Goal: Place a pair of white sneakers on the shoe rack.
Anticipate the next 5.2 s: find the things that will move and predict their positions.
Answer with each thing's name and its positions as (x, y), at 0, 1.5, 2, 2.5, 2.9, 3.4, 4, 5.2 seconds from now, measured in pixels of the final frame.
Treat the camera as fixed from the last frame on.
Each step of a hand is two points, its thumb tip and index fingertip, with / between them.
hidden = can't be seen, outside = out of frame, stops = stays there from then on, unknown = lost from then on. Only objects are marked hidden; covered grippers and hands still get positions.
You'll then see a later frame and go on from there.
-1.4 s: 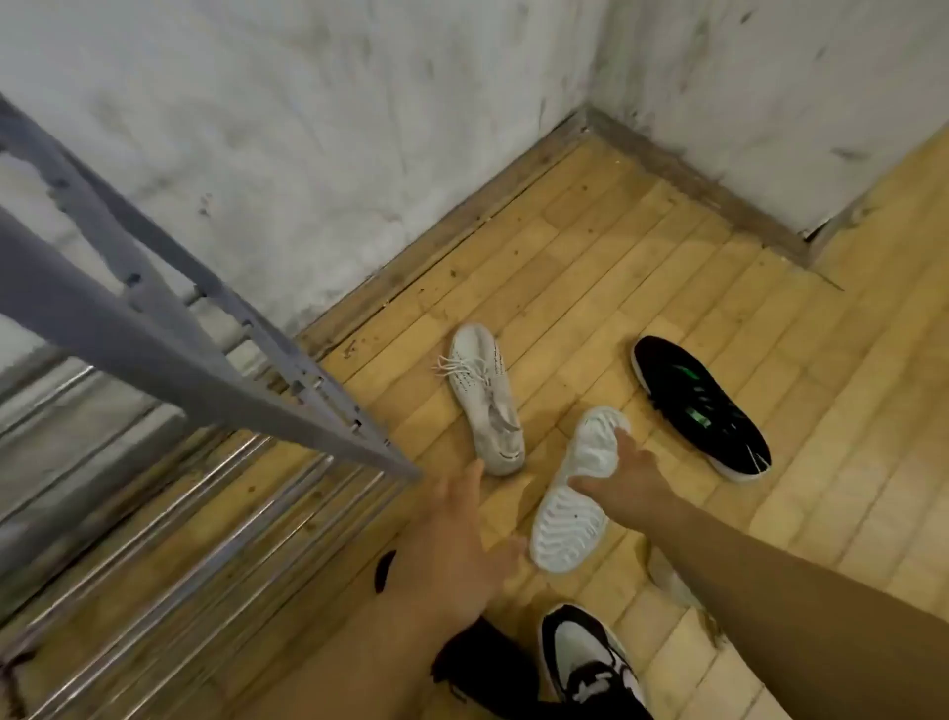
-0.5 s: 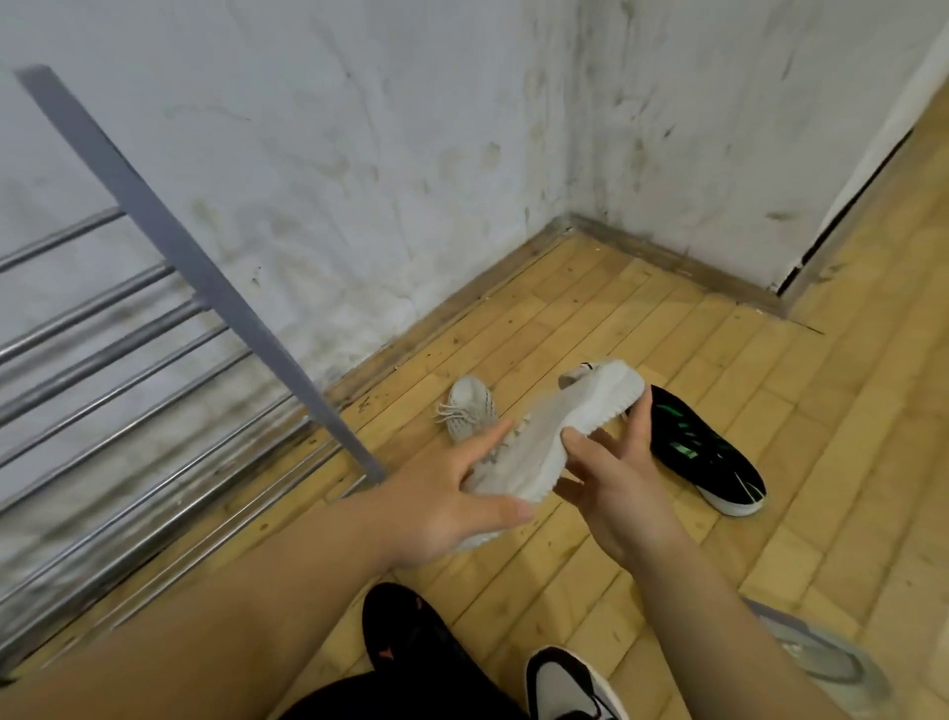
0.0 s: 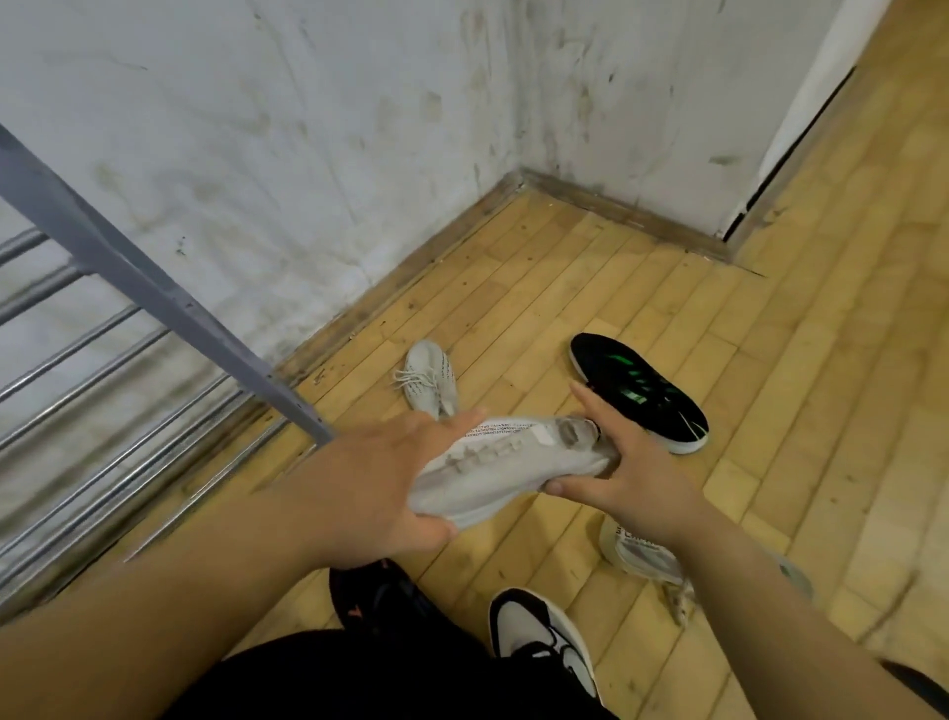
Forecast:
white sneaker: (501, 468) outside outside outside outside outside outside hidden
left hand: (464, 529)/(489, 399) outside outside outside outside outside outside unknown
right hand: (545, 495)/(572, 380) outside outside outside outside outside outside unknown

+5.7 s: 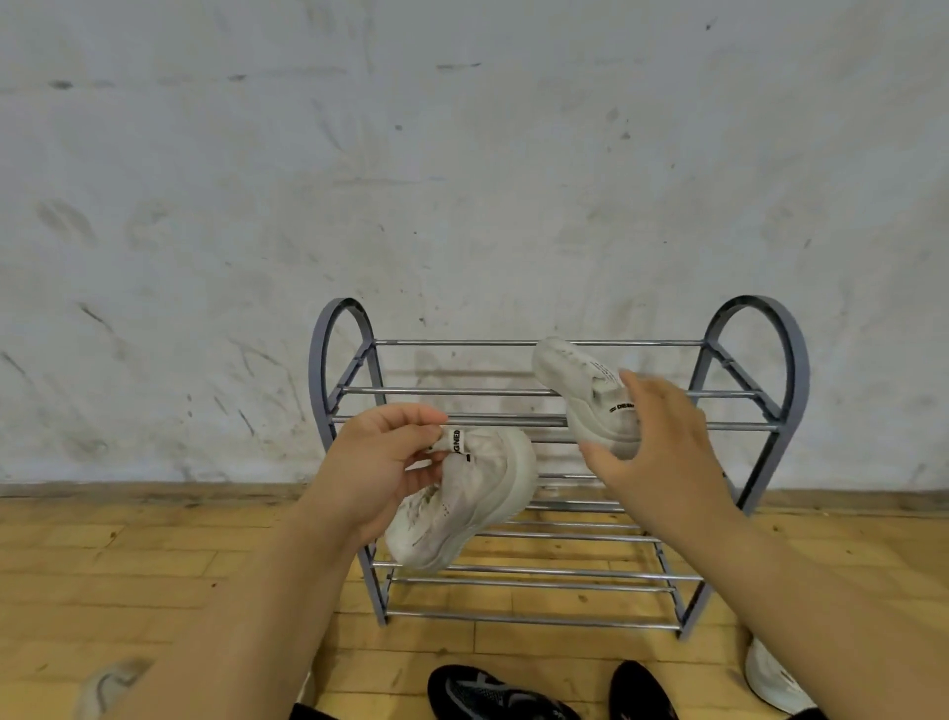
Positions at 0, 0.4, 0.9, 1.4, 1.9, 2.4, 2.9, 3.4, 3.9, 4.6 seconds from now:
white sneaker: (587, 395) (590, 398) (590, 398) (588, 394) (588, 397) (593, 401) (593, 424) (569, 636) (488, 606) (478, 560)
white sneaker: (463, 494) (487, 519) (512, 424) (468, 381) (475, 398) (472, 402) (483, 574) (371, 646) (404, 608) (424, 563)
left hand: (435, 433)/(446, 425) (477, 452)/(486, 443) (484, 449)/(478, 403) (467, 405)/(422, 339) (459, 378)/(450, 369) (491, 441)/(476, 396) (425, 607)/(463, 552) (347, 671)/(379, 615) (398, 646)/(397, 602) (430, 617)/(415, 577)
right hand: (585, 437)/(620, 371) (509, 550)/(502, 431) (585, 454)/(581, 360) (597, 430)/(603, 375) (604, 429)/(621, 384) (623, 433)/(628, 391) (681, 461)/(653, 416) (608, 610)/(575, 591) (510, 641)/(498, 591) (465, 612)/(486, 570)

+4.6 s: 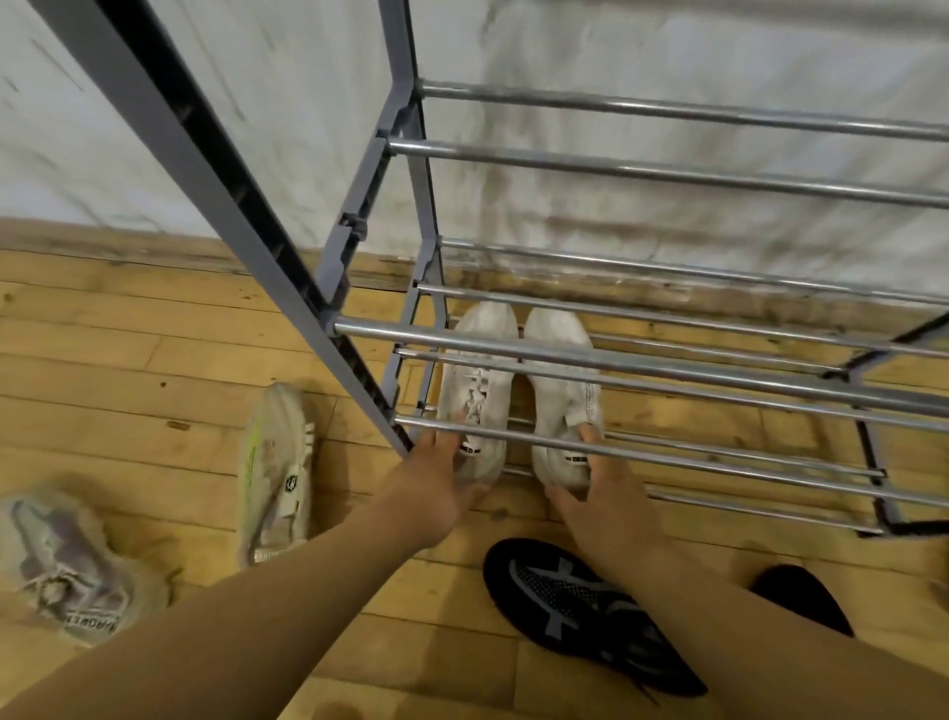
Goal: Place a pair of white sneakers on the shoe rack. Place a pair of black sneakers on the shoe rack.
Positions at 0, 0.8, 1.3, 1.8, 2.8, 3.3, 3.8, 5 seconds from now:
white sneaker: (564, 398) (524, 395) stops
black sneaker with gray pattern: (593, 616) (577, 611) (562, 644) hidden hidden outside outside hidden
left hand: (488, 480)/(462, 413) (525, 600)/(486, 520) (465, 606)/(445, 513) outside outside outside outside unknown
right hand: (545, 480)/(582, 418) (629, 692)/(617, 564) outside/(568, 598) unknown

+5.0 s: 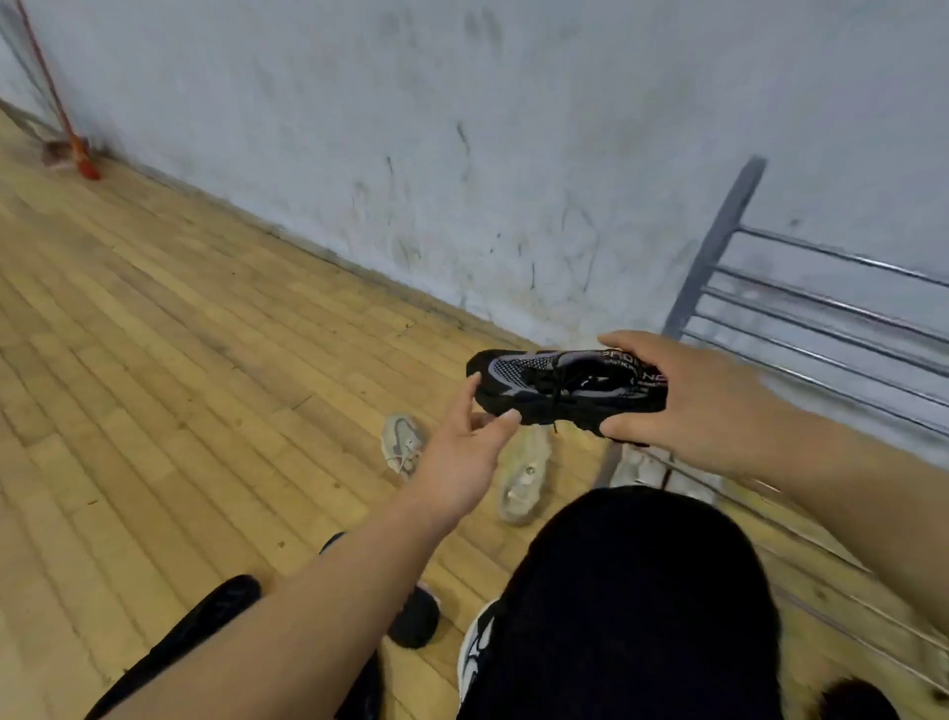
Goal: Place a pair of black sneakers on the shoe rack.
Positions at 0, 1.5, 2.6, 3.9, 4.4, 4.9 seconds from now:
black sneaker with gray pattern: (569, 389) outside outside outside outside outside
left hand: (524, 408)/(485, 367) outside outside outside outside (901, 272)/(946, 212)

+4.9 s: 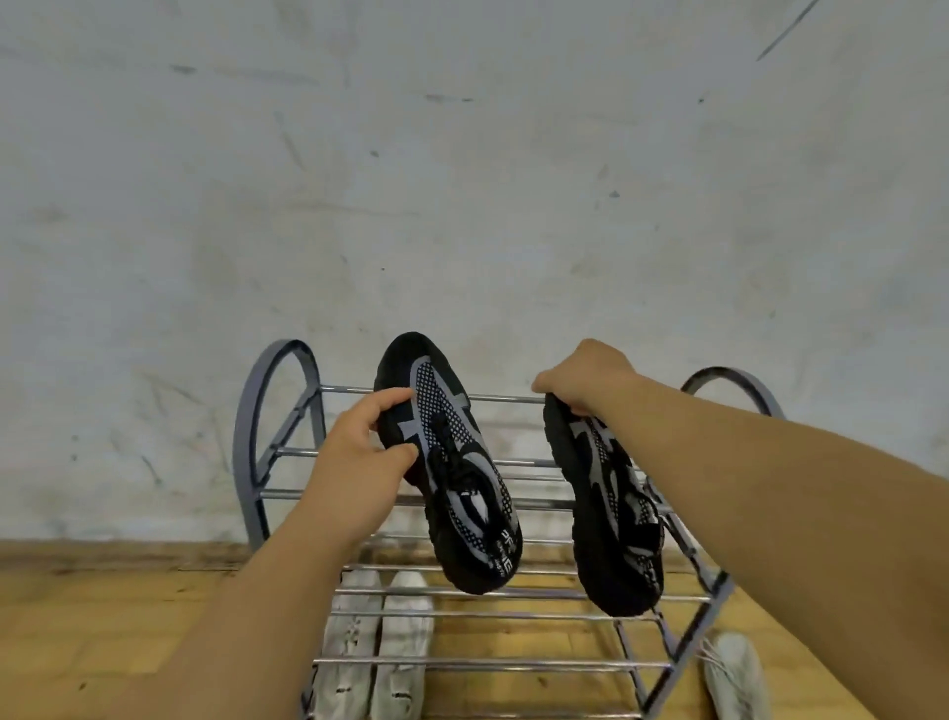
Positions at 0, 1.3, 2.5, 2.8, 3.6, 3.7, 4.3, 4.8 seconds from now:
black sneaker with gray pattern: (449, 462) (480, 475) (502, 485) (508, 495) outside outside (345, 632) (346, 595)
black sneaker with gray pattern: (607, 502) (605, 509) (611, 514) (613, 515) (633, 631) outside (471, 642) (422, 590)
left hand: (410, 443)/(416, 387) (447, 446)/(440, 395) (547, 608)/(513, 474) (566, 603)/(513, 470) outside outside (350, 705)/(339, 611) (361, 664)/(345, 606)
right hand: (543, 385)/(570, 385) (589, 557)/(618, 464) (607, 559)/(620, 473) (614, 557)/(622, 478) outside/(659, 595) outside/(640, 668) (474, 697)/(483, 617) (404, 661)/(428, 591)

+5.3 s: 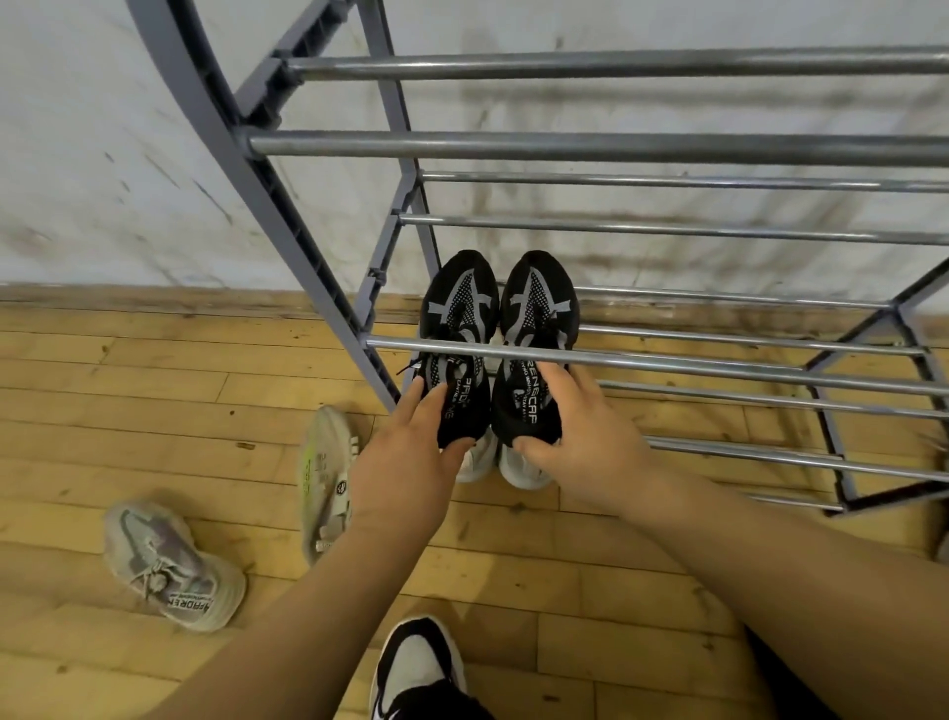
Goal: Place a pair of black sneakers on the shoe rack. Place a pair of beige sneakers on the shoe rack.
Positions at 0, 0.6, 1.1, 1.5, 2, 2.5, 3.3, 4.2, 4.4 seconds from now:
beige sneaker with green marking: (328, 482) (328, 482) (327, 491) (334, 509) outside outside outside outside outside
left hand: (466, 427)/(435, 373) (327, 572)/(267, 542) (299, 571)/(260, 542) (316, 557)/(304, 524) outside outside outside outside outside
right hand: (516, 434)/(534, 352) (381, 556)/(380, 495) (304, 563)/(338, 490) (333, 527)/(339, 489) outside outside outside outside unknown

